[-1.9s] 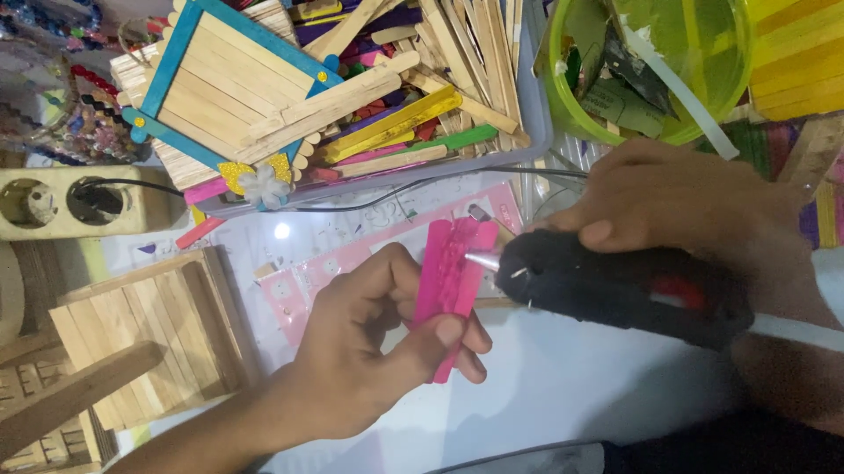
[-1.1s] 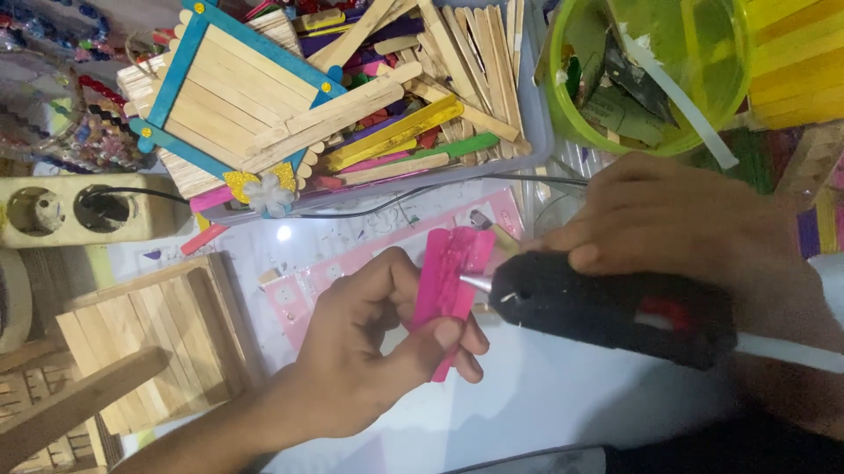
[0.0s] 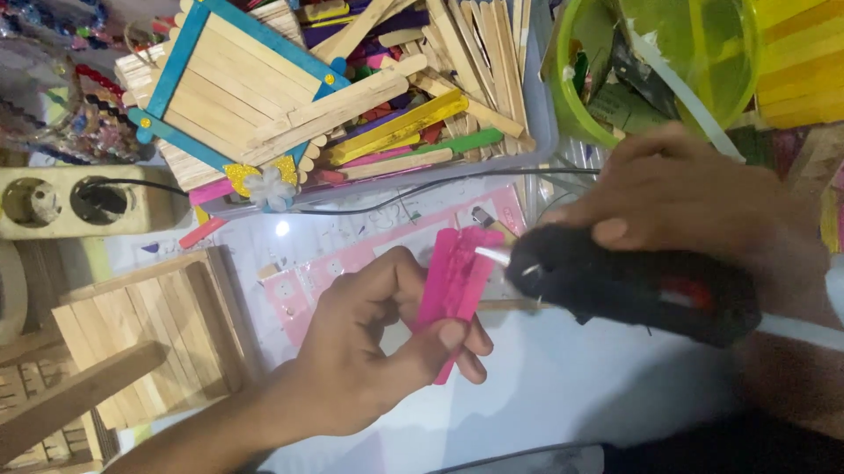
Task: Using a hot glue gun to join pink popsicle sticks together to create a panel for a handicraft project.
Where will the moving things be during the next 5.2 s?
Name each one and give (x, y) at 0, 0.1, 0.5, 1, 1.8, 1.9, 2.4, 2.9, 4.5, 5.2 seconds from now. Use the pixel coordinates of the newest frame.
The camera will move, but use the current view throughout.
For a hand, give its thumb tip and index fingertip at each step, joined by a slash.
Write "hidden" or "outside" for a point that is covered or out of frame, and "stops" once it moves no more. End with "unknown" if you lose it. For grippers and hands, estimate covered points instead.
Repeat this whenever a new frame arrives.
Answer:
black hot glue gun: (630, 283) (633, 282) (597, 323) (614, 300) (628, 277) (615, 286) (629, 271) (613, 276) (603, 280) (609, 282)
left hand: (464, 327)/(430, 329) (465, 334)/(433, 335) (458, 335)/(430, 339) (457, 334)/(426, 336) (460, 329)/(429, 334) (462, 331)/(428, 332) (460, 329)/(426, 335) (461, 318)/(431, 325) (461, 321)/(427, 328) (451, 305)/(429, 314)
right hand: (624, 303)/(601, 240) (617, 232)/(577, 192) (620, 304)/(553, 277) (622, 294)/(582, 247) (613, 204)/(581, 179) (596, 240)/(541, 230) (615, 201)/(593, 170) (607, 197)/(582, 180) (605, 301)/(591, 245) unknown

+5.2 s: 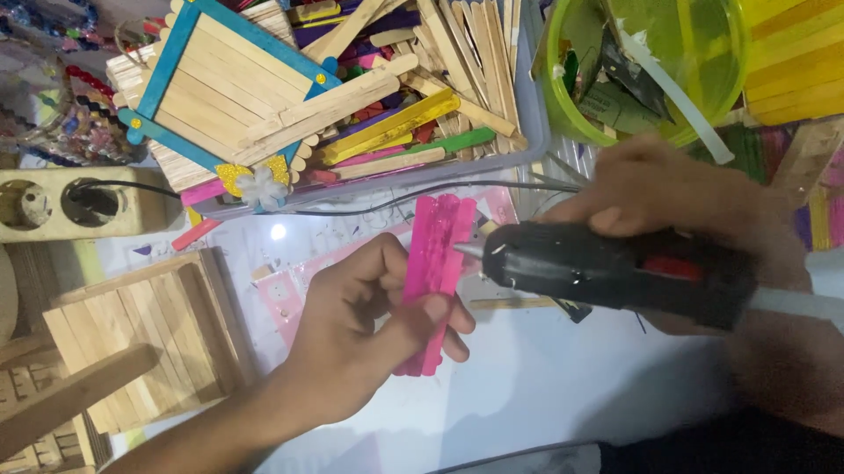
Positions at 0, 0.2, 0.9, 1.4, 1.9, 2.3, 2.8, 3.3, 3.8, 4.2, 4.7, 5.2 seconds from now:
black hot glue gun: (604, 274) (606, 275) (599, 283) (608, 276) (604, 272) (587, 287) (595, 284) (599, 284) (594, 296) (604, 281) (609, 279) (588, 297)
left hand: (444, 299)/(423, 309) (445, 300)/(425, 308) (447, 302)/(420, 314) (451, 304)/(419, 316) (448, 307)/(421, 315) (447, 305)/(437, 305) (450, 309)/(439, 307) stops

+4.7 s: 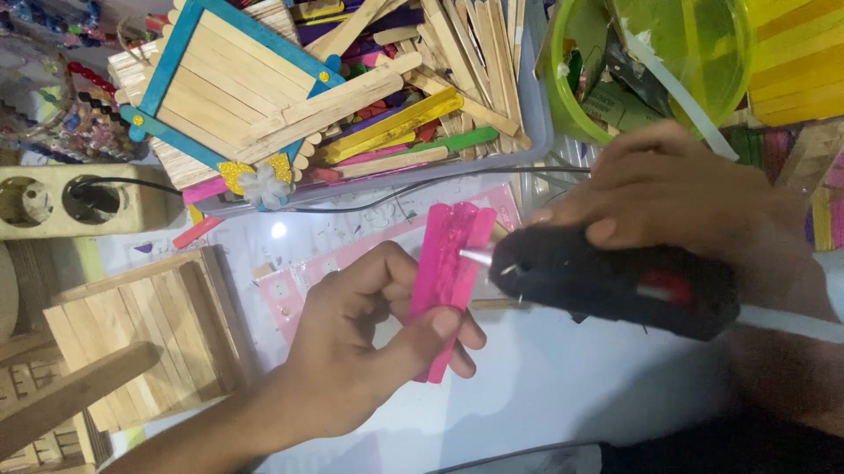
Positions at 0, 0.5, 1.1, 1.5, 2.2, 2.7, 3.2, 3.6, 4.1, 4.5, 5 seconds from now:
black hot glue gun: (612, 279) (591, 297) (613, 262) (588, 300) (589, 303) (609, 277) (610, 277) (605, 286) (598, 303) (671, 238) (766, 165)
pink popsicle stick panel: (446, 288) (438, 285) (446, 287) (440, 288) (437, 288) (436, 287) (445, 291) (444, 292) (442, 293) (457, 298) (478, 303)
left hand: (457, 315)/(437, 315) (453, 313)/(430, 314) (458, 315)/(435, 314) (454, 316)/(433, 317) (451, 314)/(430, 315) (450, 314)/(429, 316) (458, 322)/(436, 321) (456, 324)/(435, 320) (455, 326)/(439, 321) (462, 332)/(441, 328) (480, 341)/(464, 334)
right hand: (614, 251)/(576, 226) (590, 295)/(562, 256) (637, 250)/(600, 198) (588, 305)/(567, 257) (599, 290)/(564, 256) (630, 301)/(597, 233) (627, 295)/(596, 235) (611, 295)/(590, 243) (613, 300)/(568, 261) (625, 210)/(597, 187) (631, 195)/(641, 159)

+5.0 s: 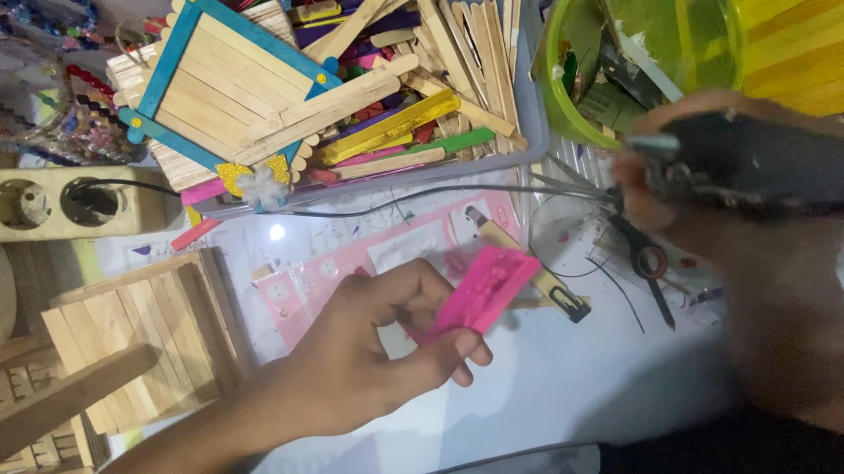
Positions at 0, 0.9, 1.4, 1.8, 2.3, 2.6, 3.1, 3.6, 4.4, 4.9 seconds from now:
black hot glue gun: (758, 165) (659, 224) (652, 219) (677, 200) (714, 173) (753, 172) (712, 254) (708, 267) (671, 276) (663, 245)
pink popsicle stick panel: (475, 303) (482, 299) (483, 296) (492, 284) (504, 267) (479, 239) (458, 216) (455, 215) (449, 209) (426, 207)
left hand: (477, 341)/(462, 334) (478, 338)/(465, 331) (481, 338)/(471, 326) (479, 331)/(476, 320) (479, 331)/(471, 325) (458, 308)/(459, 305) (443, 293)/(438, 295) (442, 290)/(445, 287) (450, 298)/(454, 285) (439, 292)/(445, 279)
right hand: (626, 195)/(636, 160) (552, 273)/(551, 233) (550, 263)/(558, 240) (568, 241)/(595, 179) (581, 215)/(603, 218) (644, 222)/(622, 191) (615, 284)/(606, 214) (601, 300)/(600, 225) (575, 305)/(573, 234) (594, 279)/(580, 215)

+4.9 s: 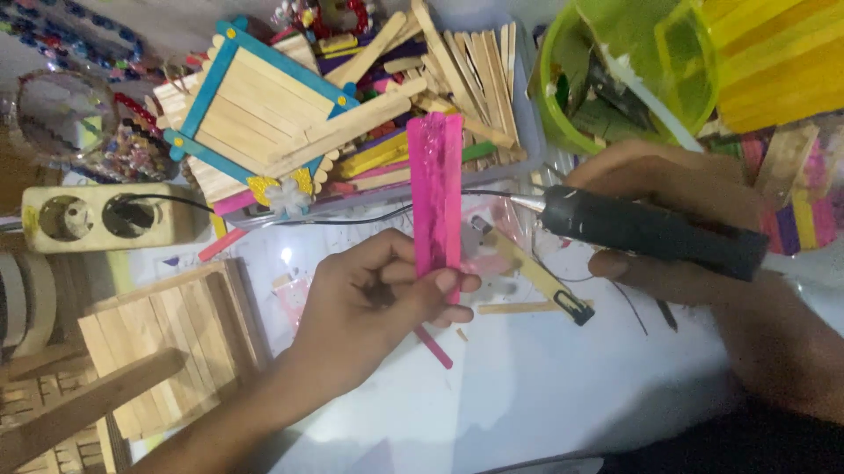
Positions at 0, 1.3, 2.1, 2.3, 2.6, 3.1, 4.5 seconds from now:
black hot glue gun: (650, 230) (672, 296) (603, 305) (595, 312) (578, 304) (561, 291) (568, 284)
pink popsicle stick panel: (437, 205) (469, 317) (435, 274) (434, 280) (428, 273) (435, 264) (441, 266)
left hand: (450, 281)/(455, 271) (483, 379)/(489, 356) (450, 334)/(459, 309) (446, 330)/(453, 310) (441, 320)/(450, 308) (443, 322)/(448, 315) (444, 327)/(447, 331)
right hand: (590, 265)/(575, 208) (669, 310)/(611, 243) (591, 267)/(545, 263) (573, 268)/(563, 279) (581, 269)/(539, 258) (583, 265)/(525, 253) (571, 278)/(533, 234)

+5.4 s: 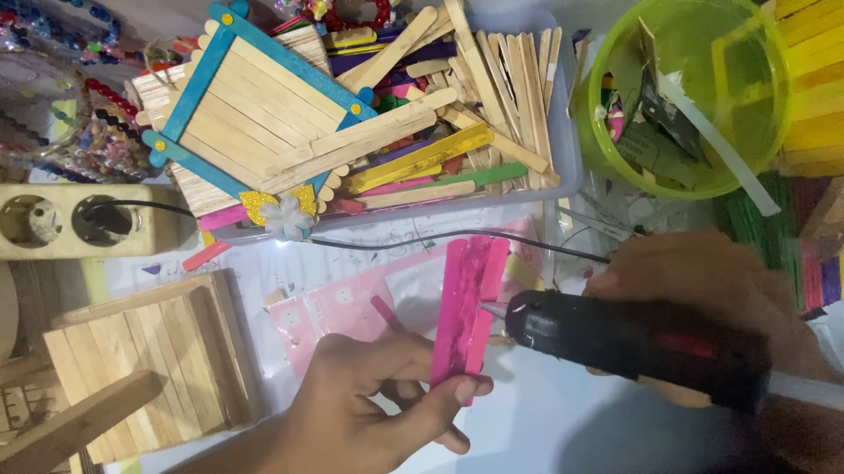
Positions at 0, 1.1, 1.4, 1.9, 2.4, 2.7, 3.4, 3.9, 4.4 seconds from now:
black hot glue gun: (633, 342) (606, 397) (624, 390) (608, 386) (596, 383) (623, 352) (596, 388) (615, 364) (629, 347)
left hand: (470, 389)/(479, 386) (466, 398)/(467, 395) (467, 400)/(469, 393) (470, 400)/(463, 394) (468, 408)/(461, 402) (474, 419)/(461, 414) (465, 419)/(452, 416) (474, 422)/(456, 421) (474, 424)/(461, 420)
right hand: (602, 352)/(593, 282) (619, 375)/(564, 327) (661, 357)/(572, 316) (614, 372)/(565, 331) (575, 366)/(559, 337) (620, 356)/(588, 305) (572, 364)/(553, 336) (614, 349)/(584, 317) (634, 340)/(599, 298)

